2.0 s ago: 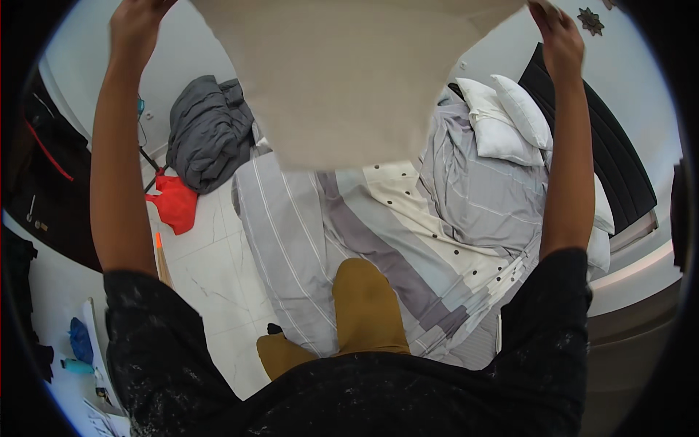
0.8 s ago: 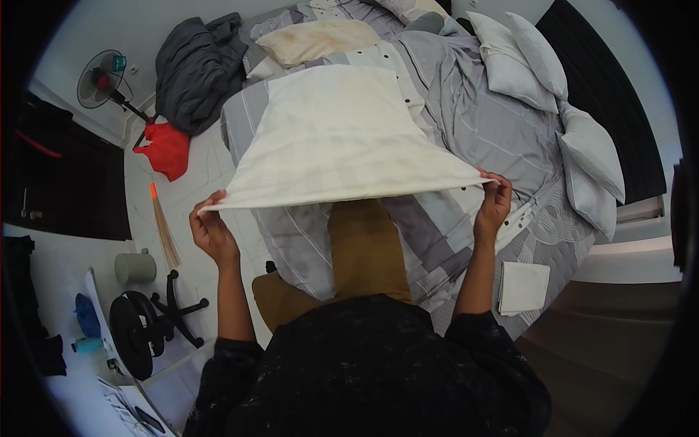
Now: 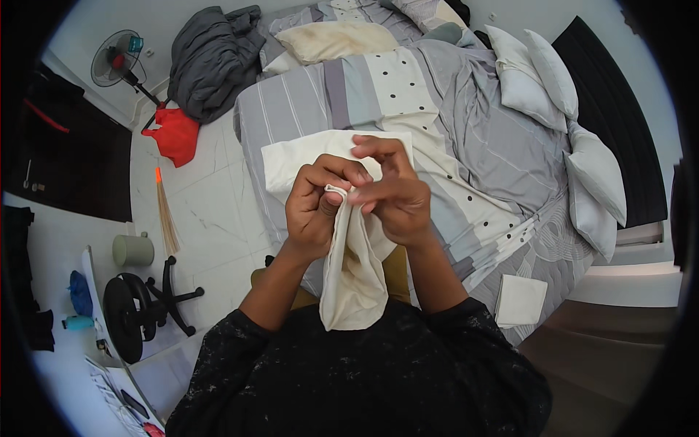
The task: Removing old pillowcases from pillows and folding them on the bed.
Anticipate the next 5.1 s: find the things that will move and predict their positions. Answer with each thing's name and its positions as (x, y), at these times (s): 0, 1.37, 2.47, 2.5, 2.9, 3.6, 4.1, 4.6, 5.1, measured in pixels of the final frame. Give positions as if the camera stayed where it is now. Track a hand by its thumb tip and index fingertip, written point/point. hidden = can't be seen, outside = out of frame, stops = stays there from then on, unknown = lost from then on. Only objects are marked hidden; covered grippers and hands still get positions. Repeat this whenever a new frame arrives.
cream pillowcase: (352, 246) (359, 175) (379, 19) (372, 21) outside (366, 163) (369, 196) (368, 194) (360, 171)
left hand: (337, 200)/(346, 188) (274, 68)/(287, 64) unknown
right hand: (357, 211)/(355, 198) (413, 277)/(418, 257) unknown

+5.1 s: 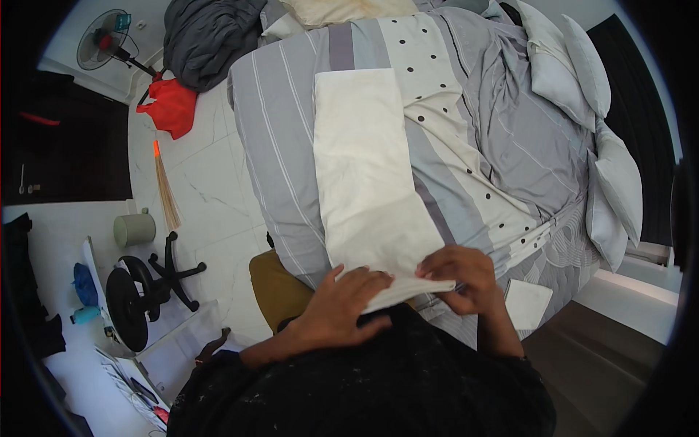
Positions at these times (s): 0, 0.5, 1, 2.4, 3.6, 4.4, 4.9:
cream pillowcase: (367, 180) (373, 232) (371, 188) (369, 22) (363, 117) (369, 144) (369, 116)
left hand: (378, 320)/(384, 282) (311, 338)/(296, 339) (300, 159)/(293, 156) (310, 22)/(306, 15) (327, 169)/(315, 164) (316, 197)/(331, 185) (338, 84)/(331, 78)
right hand: (436, 286)/(436, 279) (442, 333)/(445, 319) (440, 142)/(441, 141) (440, 26)/(437, 8) (399, 153)/(401, 155) (423, 193)/(410, 184) (403, 112)/(409, 115)

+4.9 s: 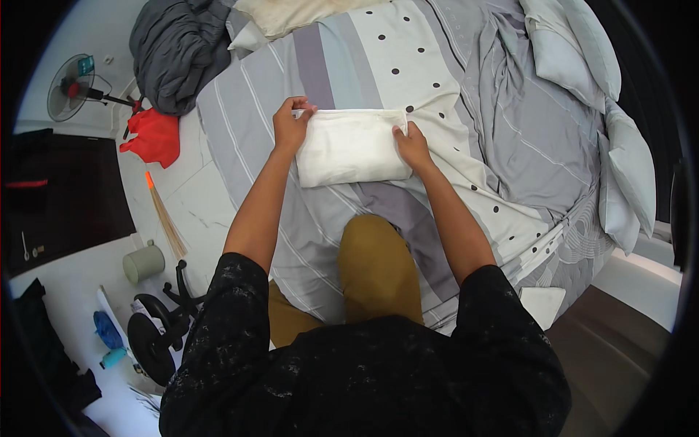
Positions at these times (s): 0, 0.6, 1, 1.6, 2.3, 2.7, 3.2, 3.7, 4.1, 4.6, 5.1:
cream pillowcase: (352, 146) (356, 144) (389, 155) (526, 314) (538, 305) stops
white pillow with a bunched cream case: (559, 55) (559, 55) (559, 55) (559, 55) (559, 55) (559, 55) (559, 55) (559, 55) (548, 62) (520, 66) hidden
bare white pillow: (595, 46) (595, 46) (595, 46) (595, 46) (595, 46) (595, 46) (595, 46) (595, 46) (592, 52) (514, 20) (438, 104)
left hand: (312, 107)/(303, 100) (352, 173)/(353, 139) (347, 171)/(349, 154) (429, 350)/(445, 328) (378, 274)/(379, 255) (382, 239)/(382, 235) (422, 147)/(420, 143) (562, 62)/(580, 40) (567, 65)/(570, 49) (541, 12)/(539, 12) (623, 158)/(598, 153)
right hand: (393, 125)/(400, 127) (366, 156)/(373, 130) (412, 202)/(413, 189) (529, 315)/(528, 296) (528, 296)/(535, 307) (519, 288)/(531, 293) (534, 234)/(555, 250) (520, 203)/(540, 239) (514, 203)/(509, 214) (516, 203)/(536, 241) (518, 202)/(531, 237)

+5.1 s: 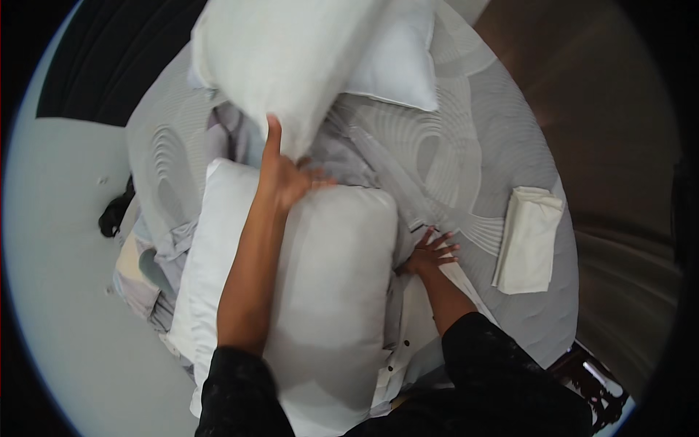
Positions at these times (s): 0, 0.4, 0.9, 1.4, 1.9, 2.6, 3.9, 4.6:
white pillow mostly covered by a cream case: (289, 55) (292, 36) (20, 188) outside outside outside outside outside
bare white pillow: (395, 60) (401, 49) (280, 122) outside (408, 400) stops
left hand: (269, 127)/(289, 143) (343, 36)/(346, 42) unknown
right hand: (396, 271)/(436, 227) (391, 273)/(432, 232) (396, 262)/(436, 218) (416, 343)/(405, 330) outside/(457, 420) outside/(455, 426) outside outside

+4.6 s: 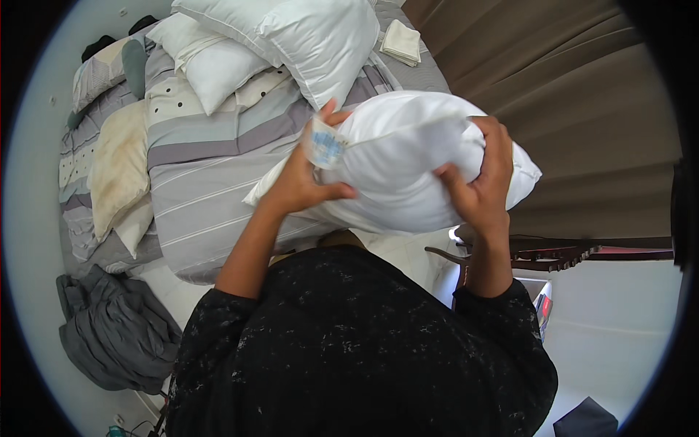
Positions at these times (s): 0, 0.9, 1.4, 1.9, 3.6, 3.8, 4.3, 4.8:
white pillow mostly covered by a cream case: (399, 164) (354, 142) (301, 155) (288, 151) (298, 152) (309, 164) (315, 146) (301, 169)
left hand: (347, 193)/(327, 116) (146, 159)/(156, 147) (81, 215)/(84, 200) (142, 222)/(150, 200) (375, 156)/(376, 146) (321, 138)/(320, 126) (228, 112)/(225, 117) (227, 239)/(203, 198)
right hand: (435, 167)/(471, 124) (519, 121)/(507, 117) (446, 118)/(446, 120) (311, 90)/(321, 81) (414, 142)/(408, 126) (399, 173)/(394, 150) (428, 130)/(426, 128) (407, 169)/(407, 161)

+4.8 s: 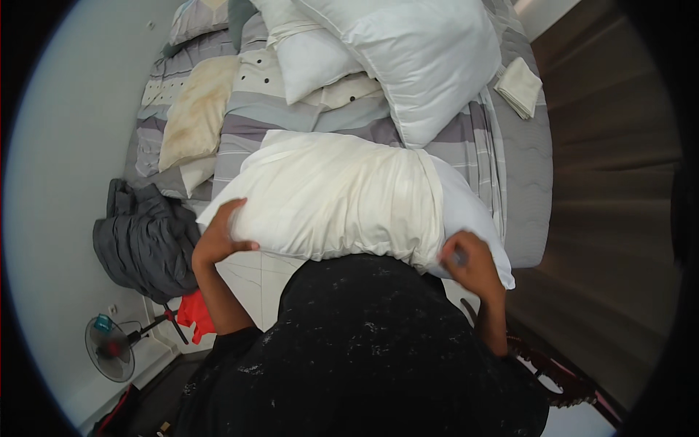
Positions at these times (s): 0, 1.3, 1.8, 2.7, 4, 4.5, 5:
white pillow mostly covered by a cream case: (355, 202) (362, 155) (355, 158) (333, 185) (357, 203) (369, 237) (352, 221)
left hand: (255, 245)/(246, 200) (207, 135)/(206, 129) (346, 231)/(344, 219) (337, 192)/(341, 193) (291, 194)/(291, 191) (324, 284)/(326, 283) (224, 217)/(221, 204)
right hand: (452, 256)/(455, 249) (508, 155)/(514, 152) (373, 226)/(381, 214) (422, 240)/(401, 214) (446, 177)/(453, 169) (453, 187)/(460, 177) (464, 182)/(466, 175)

